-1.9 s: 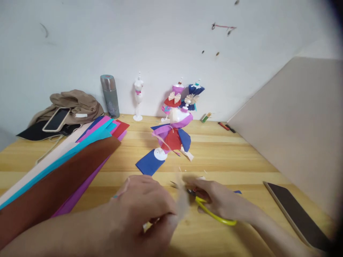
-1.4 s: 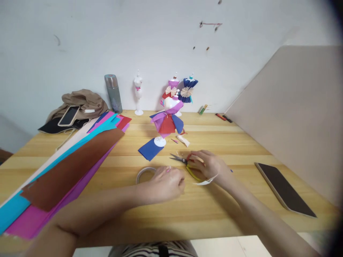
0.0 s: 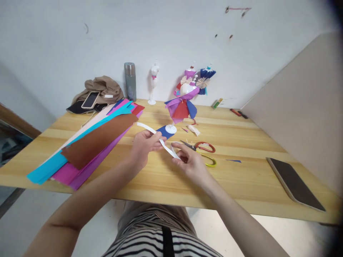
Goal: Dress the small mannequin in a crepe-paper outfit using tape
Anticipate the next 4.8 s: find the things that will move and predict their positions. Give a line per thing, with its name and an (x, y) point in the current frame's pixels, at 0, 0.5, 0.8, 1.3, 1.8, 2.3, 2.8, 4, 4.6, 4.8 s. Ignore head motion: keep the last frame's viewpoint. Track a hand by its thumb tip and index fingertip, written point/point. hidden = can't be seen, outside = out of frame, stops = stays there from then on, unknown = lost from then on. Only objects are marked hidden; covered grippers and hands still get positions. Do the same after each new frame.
roll of white tape: (171, 152) (162, 154) (163, 156) (161, 158) (160, 158) (156, 148) (161, 131) (165, 134) (164, 139) (163, 139)
left hand: (164, 131)/(162, 137) (153, 135)/(151, 139) (154, 138)/(152, 142) (154, 138)/(154, 145) (152, 139)/(157, 145) (156, 141)/(158, 149) (160, 139)/(157, 121) (152, 140)/(147, 142) (155, 143)/(156, 142) (154, 144)/(153, 149)
right hand: (171, 159)/(168, 147) (165, 163)/(166, 163) (163, 166)/(164, 167) (162, 169)/(163, 173) (162, 169)/(157, 175) (160, 162)/(154, 162) (160, 132)/(156, 133) (161, 139)/(172, 144) (161, 147)/(166, 152) (160, 147)/(163, 150)

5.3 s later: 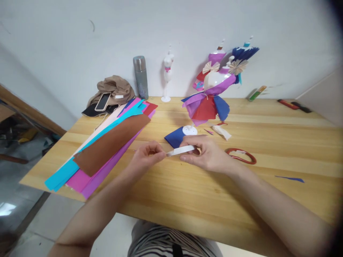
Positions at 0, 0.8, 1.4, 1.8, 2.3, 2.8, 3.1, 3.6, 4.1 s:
roll of white tape: (181, 150) (181, 152) (178, 158) (177, 160) (175, 194) (166, 171) (162, 162) (166, 167) (166, 167)
small folded dark blue crepe paper: (175, 137) (175, 137) (175, 137) (175, 137) (177, 134) (163, 146) (161, 138) (161, 138) (160, 125)
left hand: (167, 152)/(162, 159) (171, 157)/(163, 160) (170, 162)/(164, 166) (170, 165)/(170, 174) (175, 178)/(181, 179) unknown
right hand: (176, 156)/(183, 157) (175, 155)/(180, 158) (192, 142)/(192, 156) (184, 142)/(179, 148) (174, 153)/(168, 148) (175, 151)/(167, 155) (181, 145)/(172, 146) (180, 144)/(171, 143) (183, 152)/(180, 157)

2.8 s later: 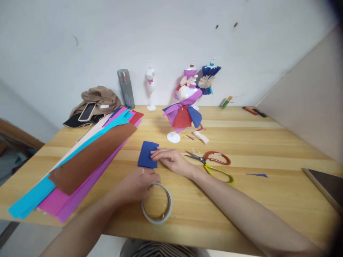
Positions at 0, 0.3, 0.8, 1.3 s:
roll of white tape: (152, 181) (148, 171) (152, 176) (152, 176)
small folded dark blue crepe paper: (148, 154) (146, 146) (147, 147) (146, 134)
right hand: (159, 159)/(152, 163) (165, 153)/(157, 154) (165, 152)/(156, 151) (167, 160)/(165, 164)

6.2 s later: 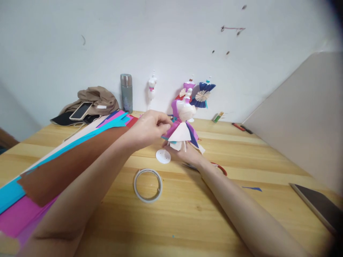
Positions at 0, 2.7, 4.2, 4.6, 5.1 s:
left hand: (169, 129)/(169, 136) (180, 131)/(175, 121) (179, 145)/(175, 124) (180, 143)/(172, 125) (182, 136)/(177, 122)
right hand: (165, 145)/(164, 146) (185, 163)/(190, 161) (180, 142)/(179, 142) (179, 147)/(172, 148) (179, 160)/(170, 154)

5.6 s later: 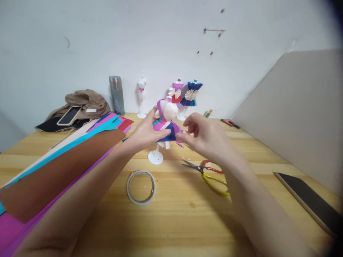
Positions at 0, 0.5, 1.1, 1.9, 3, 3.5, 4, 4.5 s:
left hand: (169, 130)/(165, 108) (168, 129)/(165, 109) (167, 129)/(166, 115) (167, 127)/(165, 120) (175, 129)/(164, 107) (164, 121)/(163, 123) (159, 131)/(149, 136) unknown
right hand: (177, 132)/(186, 131) (181, 130)/(177, 134) (170, 138)/(169, 142) (175, 134)/(186, 138) (165, 118)/(170, 110) (174, 115)/(173, 110) (173, 115)/(173, 105) (167, 147)/(169, 142)

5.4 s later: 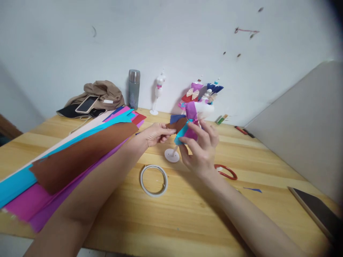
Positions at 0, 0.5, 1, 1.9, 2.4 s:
left hand: (181, 132)/(168, 134) (178, 131)/(170, 133) (179, 131)/(170, 133) (166, 135)/(162, 135) (165, 79)/(167, 103)
right hand: (182, 142)/(179, 142) (181, 143)/(174, 137) (186, 136)/(185, 139) (186, 154)/(189, 159) (212, 106)/(211, 96)

